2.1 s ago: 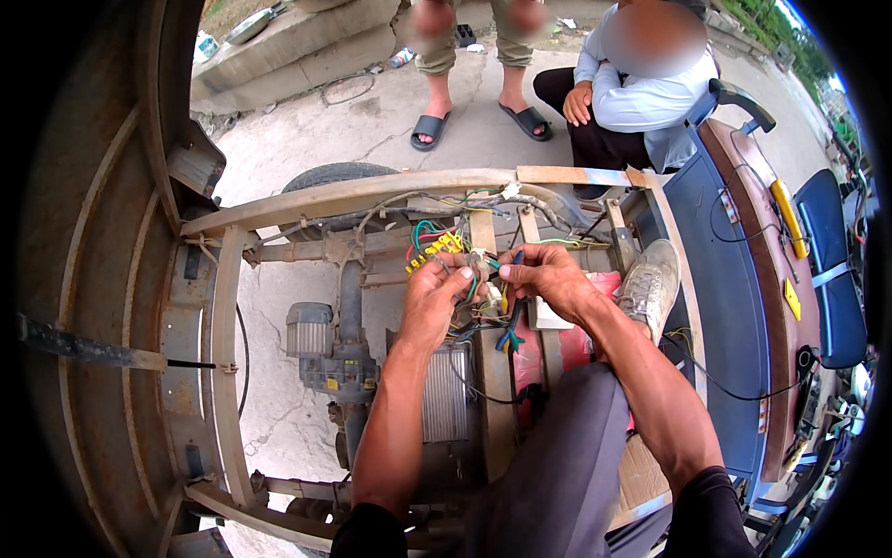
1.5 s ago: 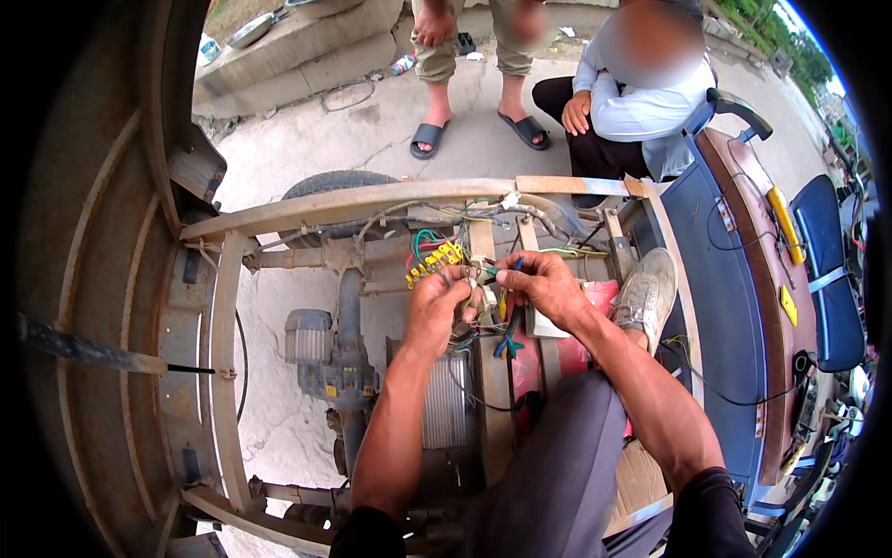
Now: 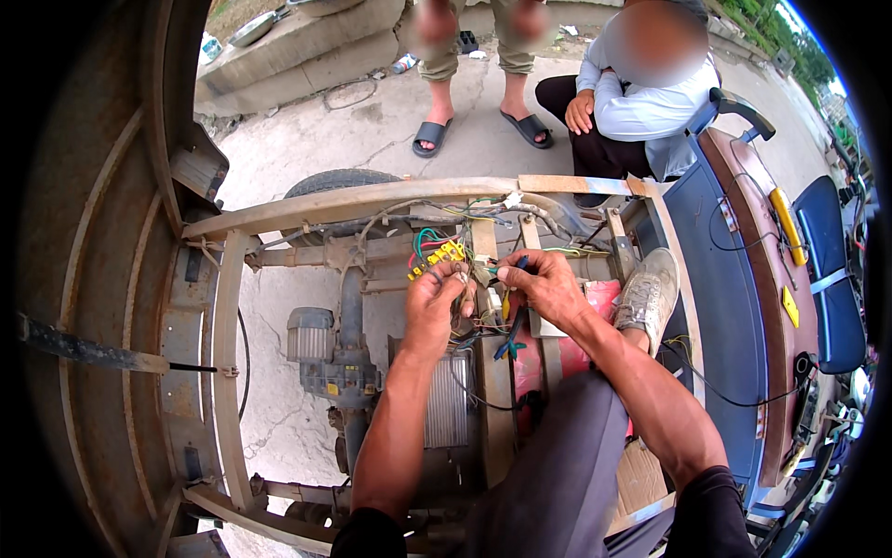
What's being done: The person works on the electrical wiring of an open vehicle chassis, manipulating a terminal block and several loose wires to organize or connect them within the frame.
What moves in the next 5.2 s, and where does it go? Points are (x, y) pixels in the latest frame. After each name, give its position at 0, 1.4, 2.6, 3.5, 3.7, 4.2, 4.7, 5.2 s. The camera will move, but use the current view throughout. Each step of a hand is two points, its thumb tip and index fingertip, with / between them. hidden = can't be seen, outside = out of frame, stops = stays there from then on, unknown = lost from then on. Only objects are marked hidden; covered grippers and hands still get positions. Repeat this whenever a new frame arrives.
wire bundle with blue, green and yellow sleeves: (505, 273) (505, 266) (496, 267) (485, 272) stops
thin gray wire: (440, 278) (444, 278) (449, 287) (426, 285) (425, 288) (431, 277) (447, 274) (462, 278)
left hand: (465, 275)/(471, 272) (471, 282)/(472, 271) (485, 298)/(476, 286) (448, 281)/(431, 273) (452, 289)/(425, 269) (445, 287)/(403, 261) (454, 281)/(451, 271) (466, 287)/(467, 280)

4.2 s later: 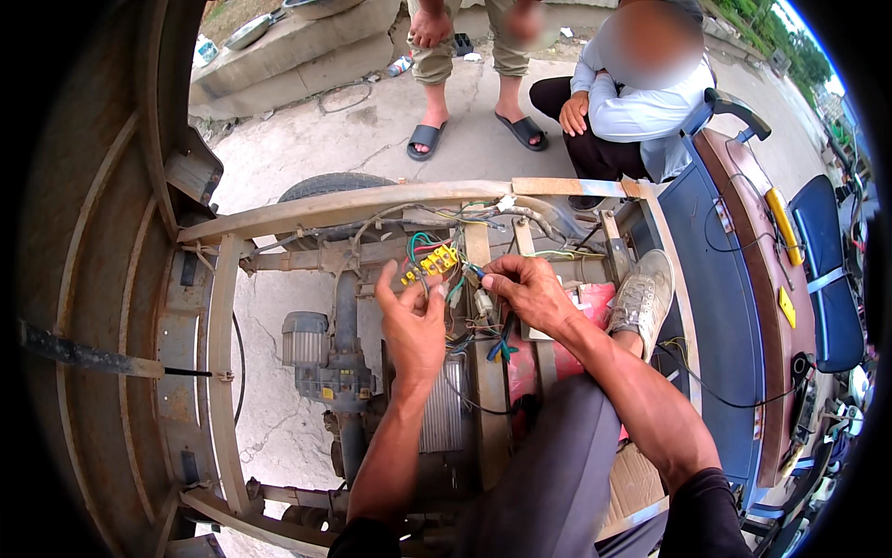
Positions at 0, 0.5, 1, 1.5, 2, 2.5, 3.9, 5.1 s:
thin gray wire: (422, 282) (439, 278) (453, 282) (455, 282) (453, 288) (461, 290) (448, 291) (445, 289)
left hand: (437, 291)/(394, 266) (446, 285)/(443, 275) (458, 291)/(458, 284) (458, 295)/(456, 286) (457, 297)/(453, 288) (460, 300)/(459, 288) (458, 299)/(448, 300) (455, 300)/(448, 297)
right hand: (485, 281)/(485, 282) (484, 282)/(486, 278) (486, 280)/(486, 277) (488, 280)/(489, 276) (486, 282)/(489, 279) (484, 281)/(483, 272) (507, 272)/(499, 256) (506, 290)/(504, 279)

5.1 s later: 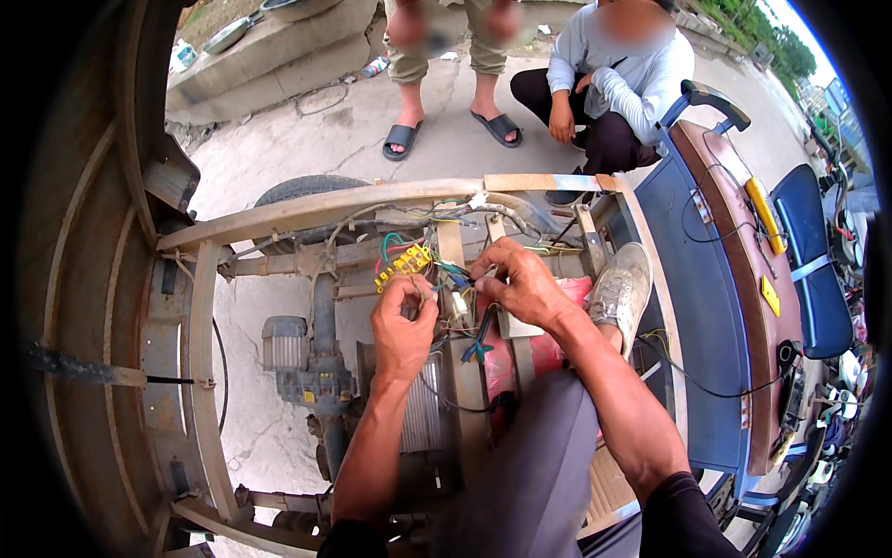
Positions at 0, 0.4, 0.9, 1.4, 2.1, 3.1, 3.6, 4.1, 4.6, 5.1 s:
thin gray wire: (421, 287) (422, 286) (427, 290) (425, 288) (422, 287) (442, 290) (446, 293) (447, 289) stops
left hand: (432, 298)/(424, 296) (430, 296)/(423, 295) (438, 298)/(430, 296) (436, 298)/(427, 294) (435, 296)/(427, 293) (445, 301)/(438, 292) (447, 304)/(445, 290) (447, 307)/(447, 291) stops
right hand: (482, 287)/(480, 277) (483, 306)/(469, 291) (483, 303)/(475, 297) (486, 300)/(479, 296) (483, 306)/(467, 295) (469, 299)/(472, 288) stops

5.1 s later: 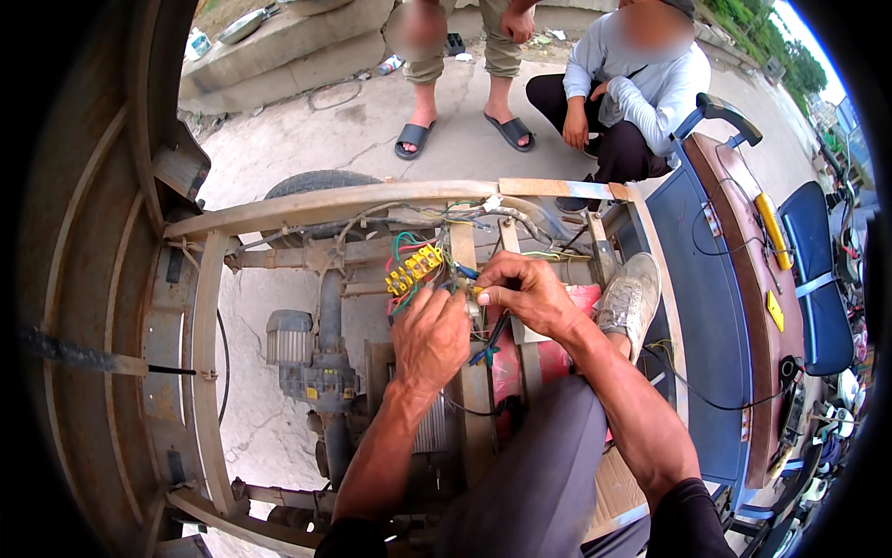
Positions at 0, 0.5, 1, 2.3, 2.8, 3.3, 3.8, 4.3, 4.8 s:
left hand: (462, 311)/(461, 293) (459, 309)/(457, 294) (448, 291)/(444, 271) (457, 299)/(463, 292) (463, 299)/(467, 287) (451, 289)/(453, 276) (459, 285)/(457, 279) (470, 298)/(463, 287) (467, 292)/(463, 287)
right hand: (478, 297)/(483, 289) (487, 274)/(479, 263) (486, 276)/(475, 274) (486, 287)/(480, 283) (482, 282)/(479, 278) (481, 278)/(479, 279) (478, 279)/(478, 286) (483, 279)/(480, 285) (479, 295)/(487, 285)

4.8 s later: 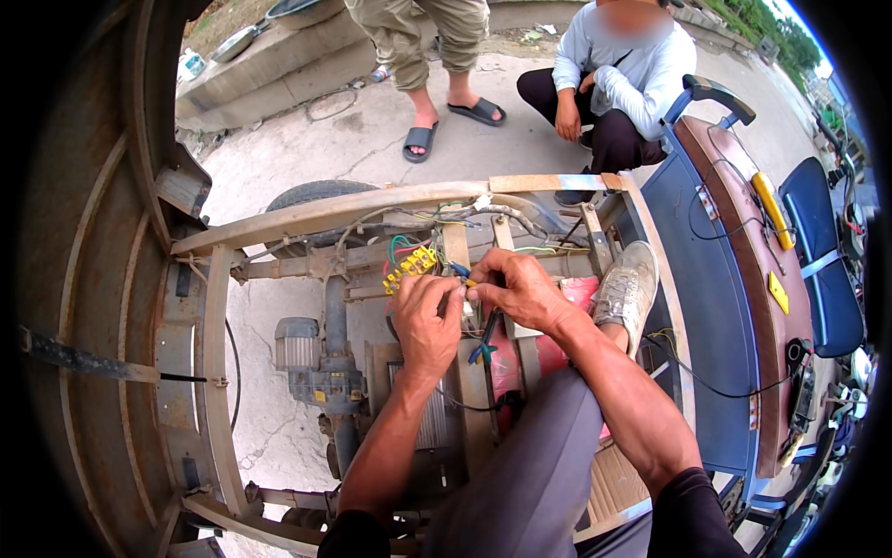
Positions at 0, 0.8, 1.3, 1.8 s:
left hand: (461, 290)/(456, 286) (444, 281)/(444, 266) (451, 276)/(447, 266) (450, 266)/(450, 263)
right hand: (474, 293)/(482, 282) (484, 301)/(476, 281) (486, 312)/(477, 294) (485, 314)/(476, 298)

